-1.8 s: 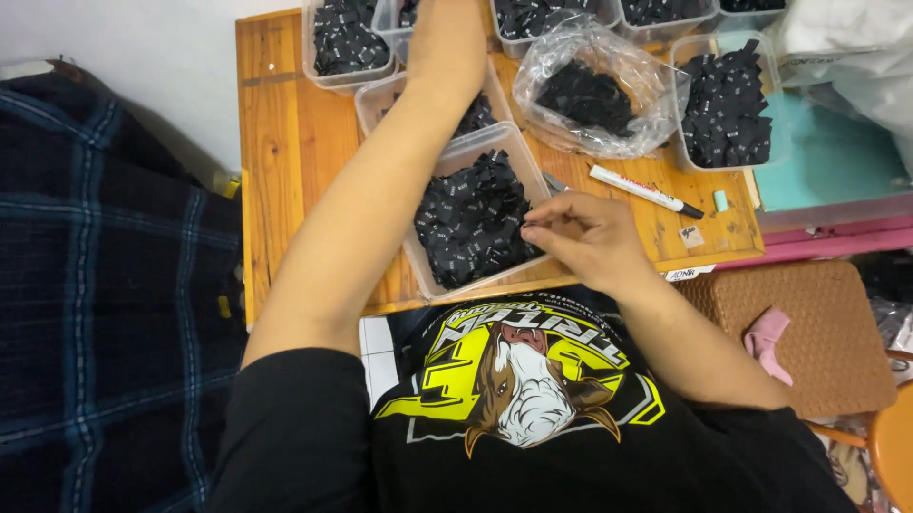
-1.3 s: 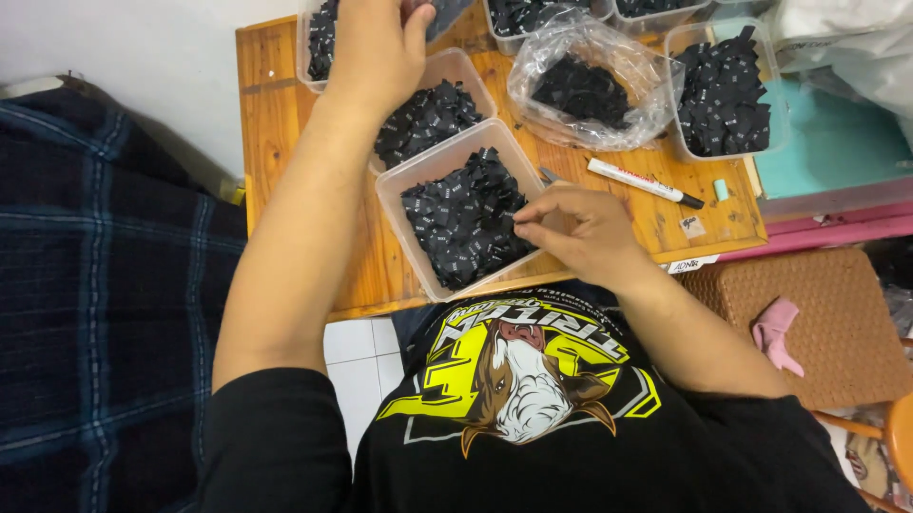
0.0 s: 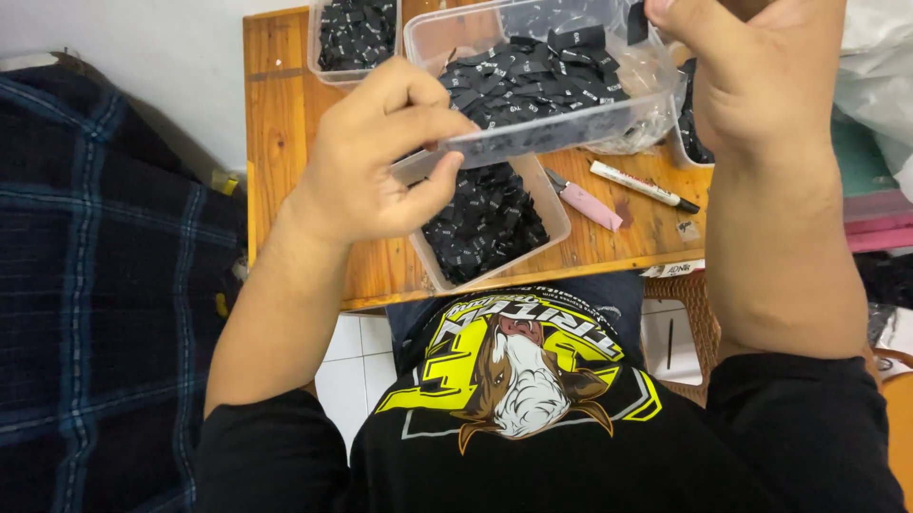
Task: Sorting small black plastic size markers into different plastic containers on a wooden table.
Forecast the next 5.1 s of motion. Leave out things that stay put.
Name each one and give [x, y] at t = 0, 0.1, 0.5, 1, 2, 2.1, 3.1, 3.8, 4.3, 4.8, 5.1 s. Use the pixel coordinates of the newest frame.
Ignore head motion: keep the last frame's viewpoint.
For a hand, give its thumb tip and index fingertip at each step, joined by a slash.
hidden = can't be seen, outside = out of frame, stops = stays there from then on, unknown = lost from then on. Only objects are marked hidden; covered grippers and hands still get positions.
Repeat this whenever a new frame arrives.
clear plastic tub marked 7XL with black size labels: [539, 80] [538, 82] [522, 99] [529, 98] [520, 109] stops
left hand: [458, 146]/[471, 134] [459, 158]/[472, 150] [443, 170]/[453, 155] [444, 165]/[457, 146] [441, 162]/[449, 145] [441, 161]/[448, 143] [441, 161]/[446, 140] [444, 169]/[451, 151] stops

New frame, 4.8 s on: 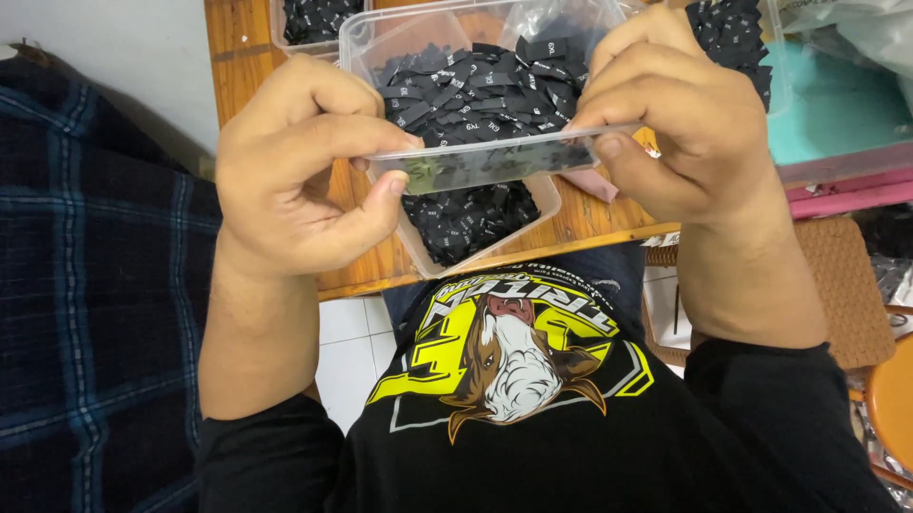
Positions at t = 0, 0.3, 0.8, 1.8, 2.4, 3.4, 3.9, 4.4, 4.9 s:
clear plastic tub marked 7XL with black size labels: [485, 93] [485, 93] [490, 95] [473, 80] [456, 144] [451, 178] stops
white permanent marker: [646, 141] [646, 141] [646, 141] [647, 153] [627, 154] [578, 287] [631, 393] [597, 156] [580, 145]
left hand: [404, 162]/[408, 142] [403, 164]/[407, 144] [409, 165]/[412, 144] [386, 152]/[387, 137] [422, 227]/[428, 221] [505, 266]/[508, 243] [495, 377]/[492, 328] [433, 246]/[367, 194] [452, 287]/[360, 165]
right hand: [596, 125]/[573, 131] [575, 134]/[577, 132] [594, 128]/[579, 133] [654, 177]/[659, 161] [607, 162]/[600, 154] [544, 282]/[547, 282] [634, 400]/[619, 372] [552, 157]/[575, 139] [545, 153]/[559, 133]

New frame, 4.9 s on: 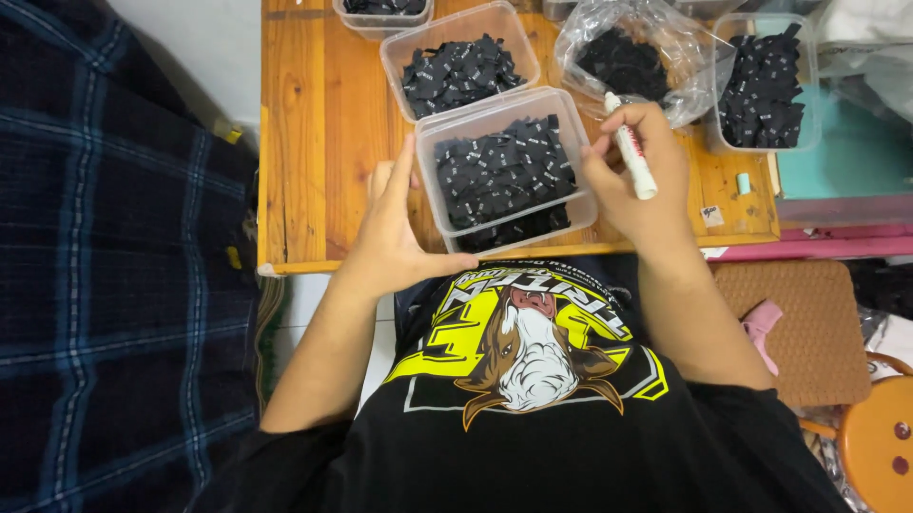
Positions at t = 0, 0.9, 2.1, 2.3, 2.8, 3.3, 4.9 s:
clear plastic tub marked 7XL with black size labels: [504, 164] [513, 131] [537, 139] [536, 139] [534, 144] [529, 149] [530, 106]
white permanent marker: [629, 145] [712, 109] [787, 284] [762, 275] [750, 282] [749, 285] [776, 110]
left hand: [481, 269]/[408, 134] [459, 214]/[398, 83] [459, 186]/[413, 83] [462, 195]/[412, 84] [460, 206]/[412, 89] [456, 213]/[409, 92] [458, 193]/[403, 68]
right hand: [589, 151]/[607, 132] [657, 100]/[683, 76] [669, 218]/[677, 184] [659, 205]/[670, 180] [654, 205]/[663, 183] [645, 210]/[651, 184] [691, 73]/[707, 54]

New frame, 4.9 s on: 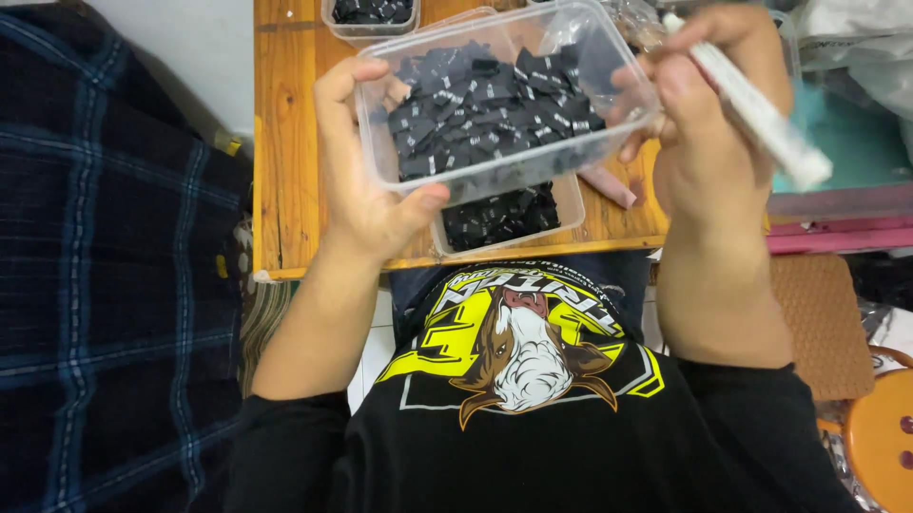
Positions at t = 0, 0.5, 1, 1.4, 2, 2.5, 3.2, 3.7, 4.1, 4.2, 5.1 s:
clear plastic tub marked 7XL with black size labels: [502, 103] [501, 37] outside outside outside outside [470, 15] [470, 15] [470, 15] [470, 15] hidden
white permanent marker: [745, 100] [723, 43] [708, 4] [679, 68] [519, 106] [530, 120] [630, 127] [591, 220] [599, 221] [598, 229] [582, 268]
clear plastic tub full of black size labels: [502, 211] [502, 211] [502, 211] [502, 211] [504, 184] [496, 183] [490, 173] stops
clear plastic tub partly filled with black size labels: [435, 49] [435, 49] [435, 49] [435, 49] [469, 73] [457, 81] stops
left hand: [435, 189]/[379, 71] [427, 82]/[417, 54] unknown

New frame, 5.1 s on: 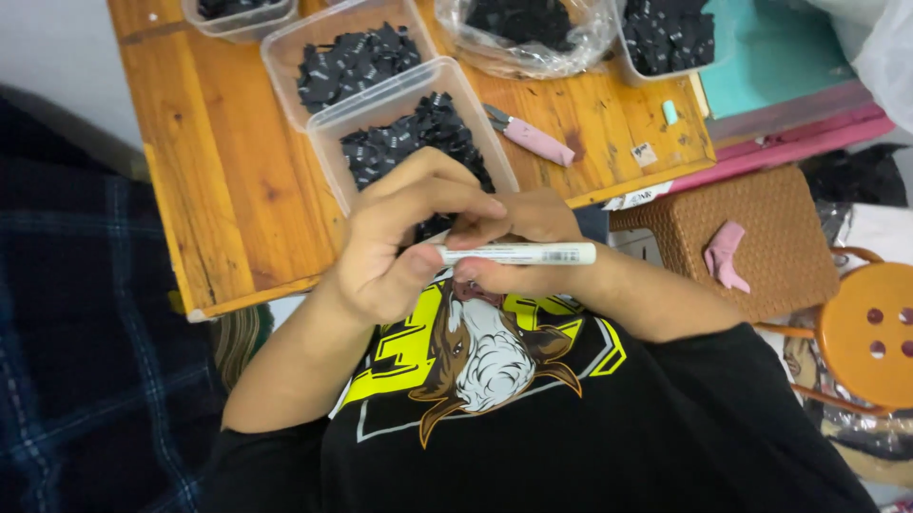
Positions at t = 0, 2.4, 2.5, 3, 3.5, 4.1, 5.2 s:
white permanent marker: [506, 255] [577, 116] stops
small black size label: hidden hidden hidden hidden [376, 137] [371, 116] [366, 116]
right hand: [460, 270]/[454, 244] [443, 191]/[423, 168] [428, 153]/[410, 126] [433, 217]/[384, 189] [383, 137]/[371, 136] [382, 122]/[364, 101] [381, 128]/[380, 117]

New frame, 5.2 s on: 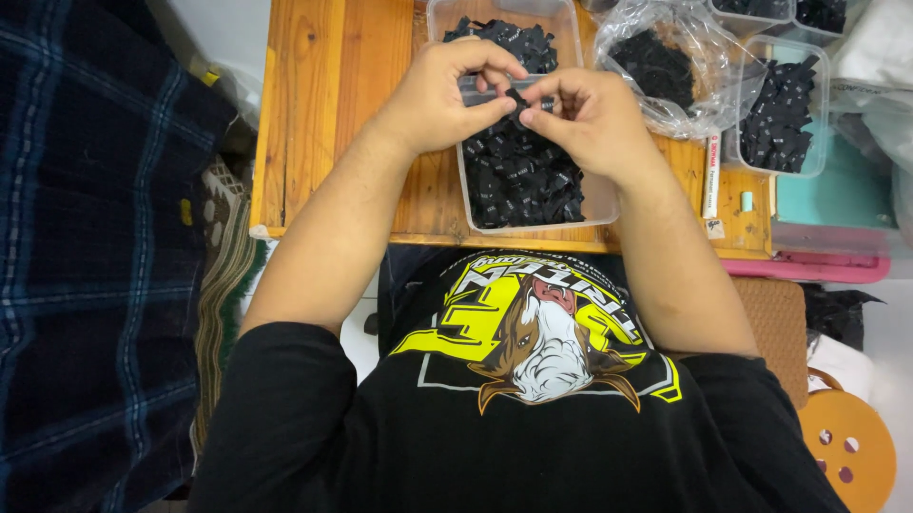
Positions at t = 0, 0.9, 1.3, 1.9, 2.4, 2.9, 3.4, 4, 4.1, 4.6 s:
small black size label: hidden hidden hidden hidden [517, 114] [519, 80] hidden hidden hidden hidden
left hand: [512, 101]/[524, 78] [508, 39]/[513, 23] [516, 87]/[518, 85] [502, 31]/[508, 17] [501, 43]/[511, 29] [515, 73]/[513, 73] [505, 54]/[508, 57] [491, 44]/[495, 48] [489, 39]/[492, 45] [504, 54]/[505, 58]
right hand: [519, 116]/[523, 105] [524, 98]/[525, 95] [519, 100]/[525, 59] [521, 103]/[523, 73] [510, 123]/[519, 99] [520, 88]/[517, 94] [564, 22]/[561, 58] [544, 29]/[528, 24] [530, 91]/[521, 77] [528, 134]/[518, 107]

